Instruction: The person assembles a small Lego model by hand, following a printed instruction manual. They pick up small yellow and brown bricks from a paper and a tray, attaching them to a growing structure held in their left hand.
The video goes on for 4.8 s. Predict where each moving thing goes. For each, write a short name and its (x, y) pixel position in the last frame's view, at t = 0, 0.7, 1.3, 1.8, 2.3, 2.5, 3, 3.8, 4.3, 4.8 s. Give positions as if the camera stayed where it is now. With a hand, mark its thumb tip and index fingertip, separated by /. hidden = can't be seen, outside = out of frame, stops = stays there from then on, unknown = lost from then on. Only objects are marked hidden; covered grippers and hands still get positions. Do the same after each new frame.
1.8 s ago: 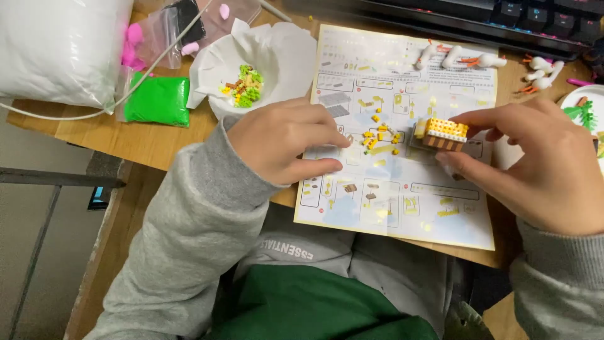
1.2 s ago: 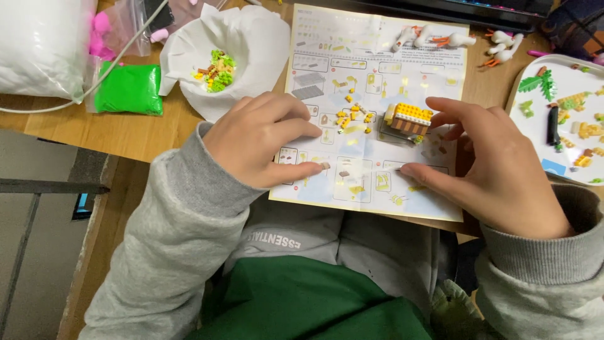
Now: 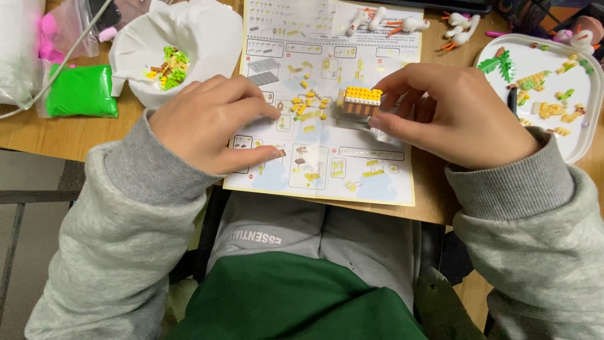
left hand: (276, 155)/(274, 115) (313, 110)/(301, 92) (308, 99)/(296, 95) (311, 131)/(301, 88) (315, 125)/(307, 85) (309, 110)/(306, 91) (310, 97)/(315, 98) (273, 108)/(312, 101) (283, 101)/(311, 95) (286, 90)/(312, 90)
right hand: (378, 121)/(383, 94) (375, 119)/(382, 93) (377, 113)/(379, 87) (375, 126)/(378, 85) (375, 160)/(370, 69) (374, 118)/(368, 81) stops

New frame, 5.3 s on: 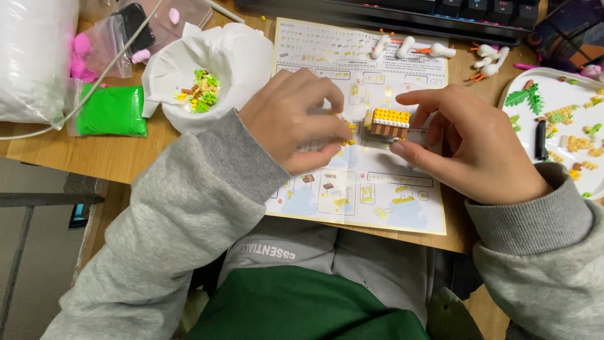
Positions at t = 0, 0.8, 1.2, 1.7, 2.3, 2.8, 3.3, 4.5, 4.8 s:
small yellow, white and brown brick model: (389, 124) (389, 124) (389, 124) (389, 124) (389, 116) (387, 116) (385, 117) stops
tiny yellow brick: (348, 142) (378, 106) (385, 106) (397, 94) (388, 103) (387, 104) (389, 104) (400, 113) (400, 114)
left hand: (338, 136)/(344, 138) (371, 103)/(372, 109) (374, 106)/(392, 99) (378, 127)/(390, 62) (382, 132)/(385, 99) (381, 133)/(381, 103) (380, 129)/(382, 104) (375, 124)/(359, 102) (375, 126)/(360, 102)
right hand: (398, 149)/(399, 105) (374, 117)/(385, 98) (386, 91)/(392, 95) (399, 88)/(407, 93) (390, 103)/(397, 103) (388, 103)/(397, 104) (390, 100)/(397, 102) (410, 113)/(412, 114) (411, 115)/(413, 115)

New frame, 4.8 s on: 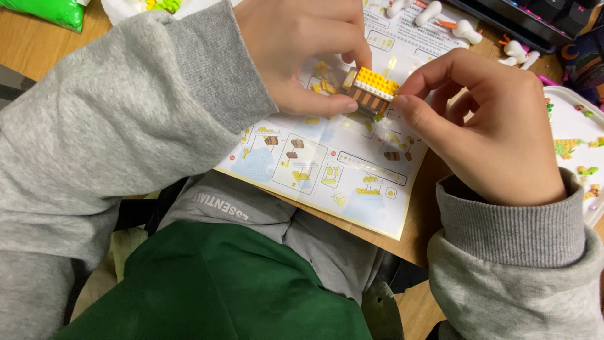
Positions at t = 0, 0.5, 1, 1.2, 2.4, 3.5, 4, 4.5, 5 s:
small yellow, white and brown brick model: (373, 92) (372, 93) (373, 98) (374, 101) (391, 93) (394, 85) (395, 86) (396, 93) (396, 97)
tiny yellow brick: (394, 97) (396, 97) (412, 80) (418, 77) (398, 80) (402, 77) (405, 79) (401, 87) (402, 86)
left hand: (362, 103)/(353, 68) (362, 103)/(355, 72) (361, 107)/(364, 77) (362, 109)/(365, 78) (376, 109)/(396, 74) (388, 104)/(408, 66) (387, 106)/(407, 68) (384, 109)/(406, 79) (384, 115)/(411, 79)
right hand: (406, 102)/(408, 103) (406, 99)/(408, 101) (421, 76)/(427, 78) (427, 70)/(433, 73) (404, 78)/(408, 74) (411, 77)/(416, 72) (413, 77)/(416, 73) (409, 85)/(418, 77) (409, 88)/(428, 70)

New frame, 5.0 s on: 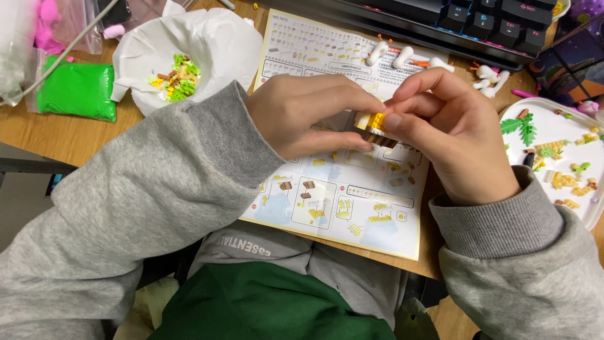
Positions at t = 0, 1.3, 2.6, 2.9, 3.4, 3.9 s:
right hand: (387, 118)/(400, 100) (388, 118)/(405, 98) (390, 119)/(414, 96) (388, 116)/(411, 92) (383, 121)/(407, 92) (376, 117)/(389, 96)

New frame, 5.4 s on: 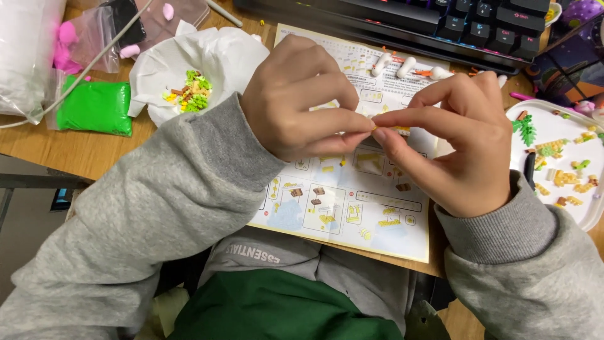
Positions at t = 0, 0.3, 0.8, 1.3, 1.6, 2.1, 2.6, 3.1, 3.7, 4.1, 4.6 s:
small yellow, white and brown brick model: (398, 132) (398, 132) (380, 124) (385, 129) (389, 131) (390, 131) (390, 131) (390, 129) (392, 131) (393, 118) (393, 115)
tiny yellow brick: (372, 127) (396, 123) (390, 122) (391, 122) (391, 121) (388, 117) (385, 117) (387, 117) (390, 118) (392, 106) hidden
left hand: (376, 123)/(363, 120) (377, 142)/(389, 99) (381, 144)/(388, 106) (382, 139)/(384, 125) (381, 140)/(381, 129) (381, 140)/(380, 130) (381, 136)/(372, 132) (378, 134)/(366, 129) (382, 137)/(381, 126) (378, 120)/(364, 118) (376, 120)/(382, 109)
right hand: (375, 124)/(378, 116) (397, 123)/(404, 112) (394, 124)/(400, 112) (397, 121)/(396, 119) (399, 116)/(396, 119) (393, 118)/(396, 118) (392, 120)/(396, 114) (395, 121)/(392, 106) (397, 116)/(396, 102) (386, 137)/(394, 101) (385, 134)/(395, 103)

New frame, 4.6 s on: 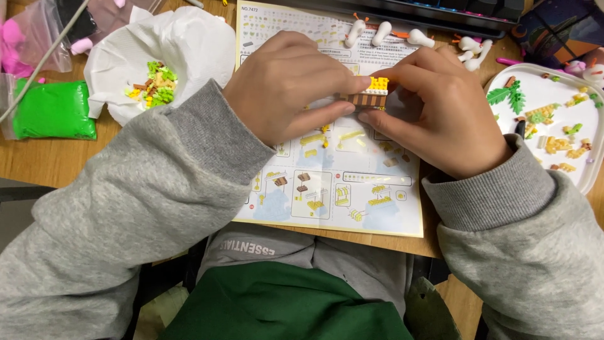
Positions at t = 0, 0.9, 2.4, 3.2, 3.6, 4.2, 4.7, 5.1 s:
small yellow, white and brown brick model: (371, 93) (370, 93) (357, 102) (369, 96) (372, 101) (371, 105) (370, 98) (366, 93)
tiny yellow brick: hidden hidden (357, 87) (371, 81) (368, 87) hidden hidden hidden
left hand: (354, 100)/(359, 87) (354, 98)/(373, 83) (350, 89)/(349, 90) (362, 107)/(370, 77) (361, 110)/(368, 84) (360, 120)/(350, 102) (359, 113)/(353, 73) (361, 108)/(349, 73)
right hand: (366, 114)/(374, 79) (367, 112)/(371, 80) (361, 80)/(364, 80) (374, 80)/(379, 83) (373, 82)/(380, 90) (374, 81)/(371, 75) (366, 76)/(371, 60) (363, 74)/(367, 60)

